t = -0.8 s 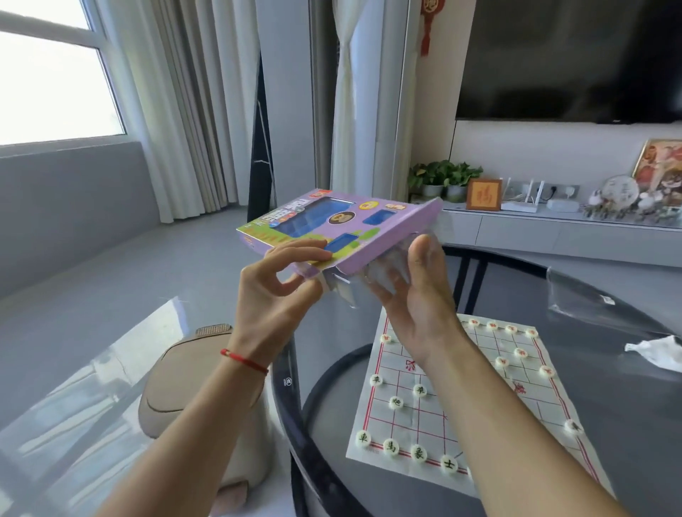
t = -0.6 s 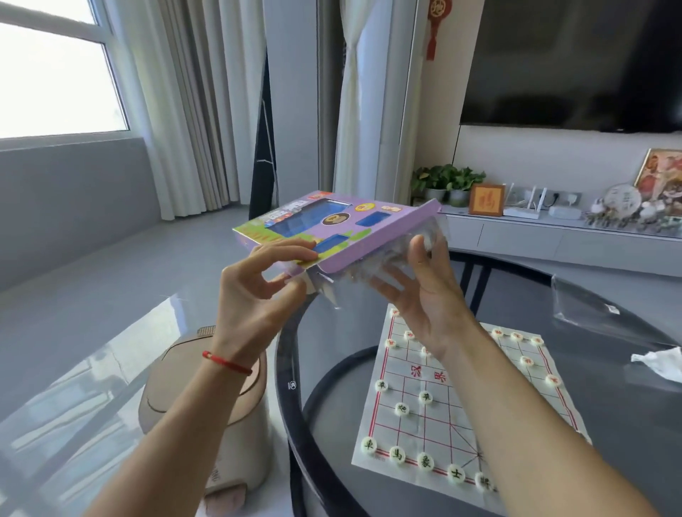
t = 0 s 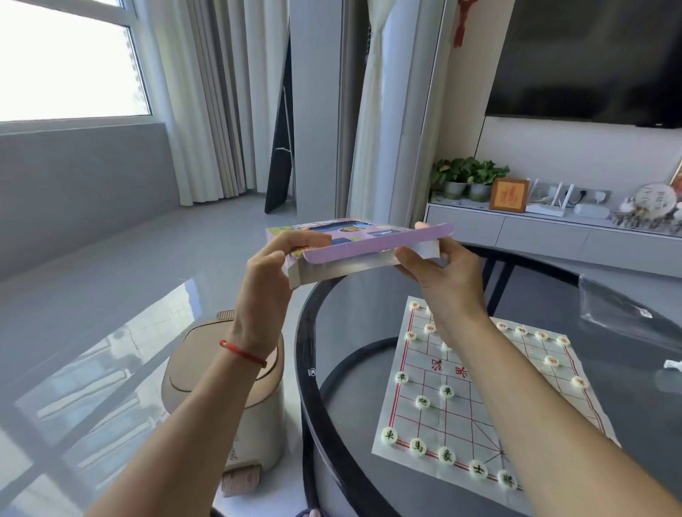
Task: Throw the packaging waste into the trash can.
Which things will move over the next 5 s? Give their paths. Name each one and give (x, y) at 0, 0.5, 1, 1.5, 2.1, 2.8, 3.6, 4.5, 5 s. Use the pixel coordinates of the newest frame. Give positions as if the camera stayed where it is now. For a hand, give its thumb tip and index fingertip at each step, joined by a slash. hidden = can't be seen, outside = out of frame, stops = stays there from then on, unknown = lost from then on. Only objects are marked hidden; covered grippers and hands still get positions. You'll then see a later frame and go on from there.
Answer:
purple chess game box: (357, 243) (362, 242) (365, 245) (367, 242) (363, 246) (354, 256) (348, 294) (360, 287) (360, 287)
clear plastic wrapper: (627, 314) (627, 314) (627, 314) (627, 314) (627, 314) (627, 314) (627, 314) (675, 324) (676, 328)
crumpled white tissue: (673, 366) (673, 366) (673, 366) (673, 366) (673, 366) (673, 366) (673, 366) outside outside
left hand: (293, 263)/(326, 243) (309, 253)/(326, 242) (324, 257)/(341, 244) (325, 257)/(331, 233) (325, 269)/(328, 240) (318, 288)/(326, 265) (302, 326)/(322, 309) (654, 327)/(655, 325) (651, 329)/(651, 331)
right hand: (400, 246)/(411, 226) (440, 229)/(410, 225) (407, 245)/(425, 204) (405, 239)/(429, 196) (401, 247)/(426, 201) (401, 275)/(400, 247) (374, 316)/(377, 309) outside outside

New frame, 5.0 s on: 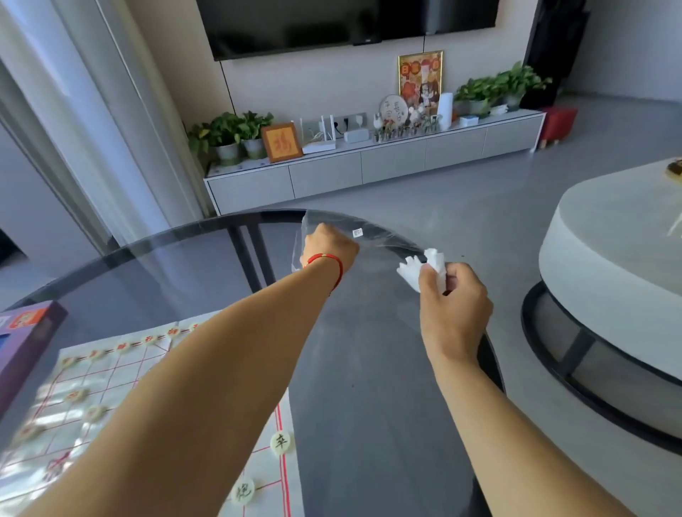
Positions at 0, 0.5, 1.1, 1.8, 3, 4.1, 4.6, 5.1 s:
clear plastic wrapper: (354, 243) (400, 278) (402, 330) outside hidden hidden hidden hidden
crumpled white tissue: (422, 271) (408, 288) (394, 303) (47, 350) outside outside hidden hidden
left hand: (347, 249)/(348, 252) (366, 220)/(371, 230) (402, 310)/(386, 278) (198, 322)/(206, 270) outside outside outside outside
right hand: (435, 268)/(436, 287) (415, 283)/(416, 295) (547, 294)/(558, 275) (196, 337)/(212, 265) outside outside outside outside

